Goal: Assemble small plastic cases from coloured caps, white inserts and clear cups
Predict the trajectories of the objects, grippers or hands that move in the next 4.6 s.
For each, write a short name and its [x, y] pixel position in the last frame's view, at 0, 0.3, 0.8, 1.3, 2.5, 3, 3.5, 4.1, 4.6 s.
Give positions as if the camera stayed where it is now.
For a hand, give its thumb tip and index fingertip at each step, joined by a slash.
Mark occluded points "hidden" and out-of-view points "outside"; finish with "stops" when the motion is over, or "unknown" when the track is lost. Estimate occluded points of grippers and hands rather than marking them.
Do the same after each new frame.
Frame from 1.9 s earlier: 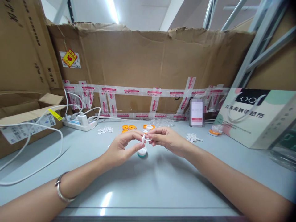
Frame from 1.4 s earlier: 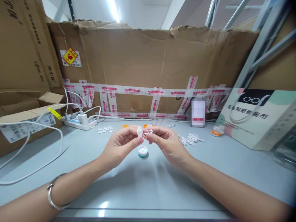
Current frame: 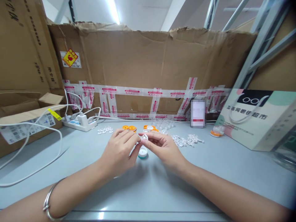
white plastic centre insert: [139, 141] [141, 140] [145, 136] [143, 139] [141, 136] [145, 139] stops
white lattice insert: hidden hidden hidden hidden [164, 132] [150, 133] [148, 135] [147, 137] [147, 140]
left hand: [139, 142]/[140, 144] [139, 142]/[139, 146] [144, 145]/[141, 135] [144, 147]/[147, 132] [141, 144]/[143, 131] [145, 148]/[149, 134] [145, 146]/[147, 133] [146, 145]/[146, 135] [146, 146]/[147, 136]
right hand: [142, 141]/[137, 135] [143, 140]/[138, 132] [147, 136]/[149, 130] [146, 137]/[146, 130] [164, 131]/[169, 130] [147, 134]/[154, 136] [150, 131]/[150, 135] [147, 133]/[148, 135] [145, 136]/[147, 138]

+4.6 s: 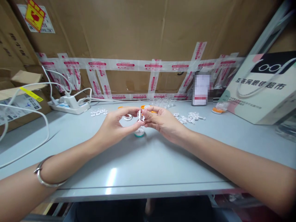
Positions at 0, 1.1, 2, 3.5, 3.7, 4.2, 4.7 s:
right hand: [141, 110]/[143, 114] [142, 111]/[145, 115] [143, 113]/[141, 111] [139, 117]/[140, 116] [138, 116]/[141, 117] [138, 115]/[139, 115] [142, 112]/[141, 112]

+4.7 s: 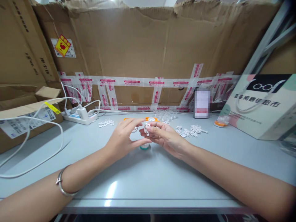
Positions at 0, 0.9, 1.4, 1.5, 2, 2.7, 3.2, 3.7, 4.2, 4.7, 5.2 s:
teal and white cap: [145, 146] [144, 143] [144, 143] [144, 143] [144, 144] [143, 143] [143, 136] [146, 133] [148, 136] [146, 134] [146, 139]
white plastic centre insert: [147, 129] [145, 137] [144, 138] [144, 138] [143, 140] [143, 140] [143, 132] [146, 126] [149, 128] [147, 127] [147, 133]
white lattice insert: [148, 126] [145, 136] [145, 137] [145, 137] [143, 139] [144, 140] [144, 132] [146, 125] [149, 128] [147, 127] [147, 133]
clear plastic cup: hidden hidden hidden hidden hidden hidden [168, 118] [160, 112] [152, 121] [148, 126] [148, 131]
left hand: [148, 140]/[147, 123] [147, 148]/[141, 143] [147, 148]/[142, 144] [147, 148]/[142, 143] [146, 148]/[142, 144] [145, 148]/[143, 143] [146, 141]/[147, 136] [147, 136]/[150, 135] [150, 137]/[153, 124] [148, 135]/[149, 123] [149, 140]/[143, 126]
right hand: [148, 128]/[147, 127] [145, 139]/[144, 137] [144, 140]/[142, 138] [144, 141]/[142, 138] [144, 142]/[141, 140] [169, 113]/[166, 112] [167, 119]/[166, 118] [166, 107]/[166, 104] [158, 118]/[155, 113] [152, 124]/[149, 119] [151, 130]/[150, 127]

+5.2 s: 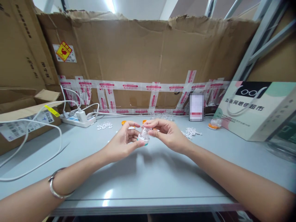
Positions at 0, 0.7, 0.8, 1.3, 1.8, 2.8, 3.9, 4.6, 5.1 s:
teal and white cap: [143, 141] [142, 135] [142, 135] [144, 139] [144, 139] [142, 140] [143, 134] [139, 138] [140, 142]
white plastic centre insert: [144, 134] [143, 128] [143, 128] [145, 131] [144, 130] [142, 131] [145, 128] [142, 133] [145, 140]
white lattice insert: [144, 134] [143, 127] [143, 128] [145, 131] [144, 129] [143, 131] [145, 127] hidden hidden
clear plastic cup: [145, 133] [143, 126] [143, 126] [145, 129] [144, 129] [142, 130] [145, 127] [143, 132] [145, 139]
left hand: [146, 141]/[140, 128] [144, 133]/[140, 127] [142, 132]/[140, 126] [145, 137]/[143, 129] [141, 144]/[143, 121] [137, 142]/[144, 124] [144, 146]/[144, 126] [148, 140]/[150, 140] [149, 145]/[148, 144]
right hand: [148, 132]/[147, 129] [144, 135]/[141, 121] [143, 142]/[140, 120] [146, 141]/[141, 124] [145, 144]/[142, 122] [147, 143]/[141, 123] [146, 139]/[145, 123] [143, 131]/[149, 129] [144, 132]/[153, 140]

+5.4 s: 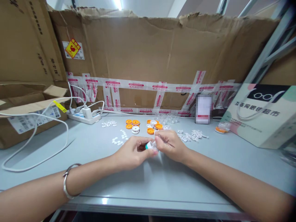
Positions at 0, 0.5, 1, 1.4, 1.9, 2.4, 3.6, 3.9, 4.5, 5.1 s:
teal and white cap: [149, 147] [152, 155] [151, 141] [151, 137] [144, 137] [148, 140] [150, 145] [151, 141] [152, 141] [152, 147]
white plastic centre insert: [153, 145] [155, 147] [152, 133] [151, 130] [145, 131] hidden [153, 136] [153, 133] [152, 133] hidden
white lattice insert: hidden [156, 146] [153, 132] [151, 129] [145, 130] hidden [154, 135] [154, 132] [153, 133] hidden
clear plastic cup: [154, 145] [155, 146] [153, 131] [152, 128] [146, 129] [152, 135] [154, 134] [154, 131] [153, 131] [155, 138]
left hand: [160, 151]/[159, 153] [154, 150]/[158, 156] [151, 138]/[159, 138] [151, 135]/[157, 133] [155, 143]/[142, 134] [155, 144]/[156, 138] [152, 140]/[157, 144] [152, 136]/[157, 138] [153, 138]/[159, 140] [155, 145]/[160, 147]
right hand: [153, 138]/[164, 147] [156, 145]/[157, 149] [161, 121]/[154, 127] [159, 122]/[152, 124] [155, 137]/[145, 123] [150, 133]/[153, 134] [158, 137]/[149, 129] [149, 148]/[148, 122] [151, 142]/[146, 125] [150, 139]/[153, 139]

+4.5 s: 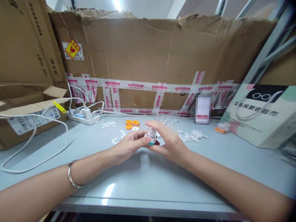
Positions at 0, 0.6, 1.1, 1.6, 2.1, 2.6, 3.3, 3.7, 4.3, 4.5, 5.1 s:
teal and white cap: [151, 142] [151, 147] [149, 149] [150, 145] [150, 145] [148, 140] [150, 140] [152, 137] [185, 132] [192, 131] [210, 129]
clear plastic cup: [152, 132] [154, 139] [152, 142] [152, 138] [152, 135] [150, 131] [151, 130] [153, 128] hidden hidden hidden
left hand: [152, 139]/[158, 140] [154, 146]/[159, 147] [152, 150]/[158, 149] [155, 146]/[156, 144] [153, 143]/[155, 141] [150, 137]/[154, 135] [149, 138]/[155, 134] [147, 135]/[153, 132] [147, 132]/[151, 132] [136, 121]/[139, 121] [114, 124]/[114, 123]
right hand: [150, 143]/[145, 125] [149, 139]/[152, 139] [152, 144]/[149, 143] [150, 135]/[152, 134] [153, 133]/[149, 123] [151, 147]/[149, 119] [153, 143]/[147, 125] [157, 138]/[151, 120] [206, 129]/[205, 125] [207, 128]/[206, 126] [200, 118]/[204, 113]

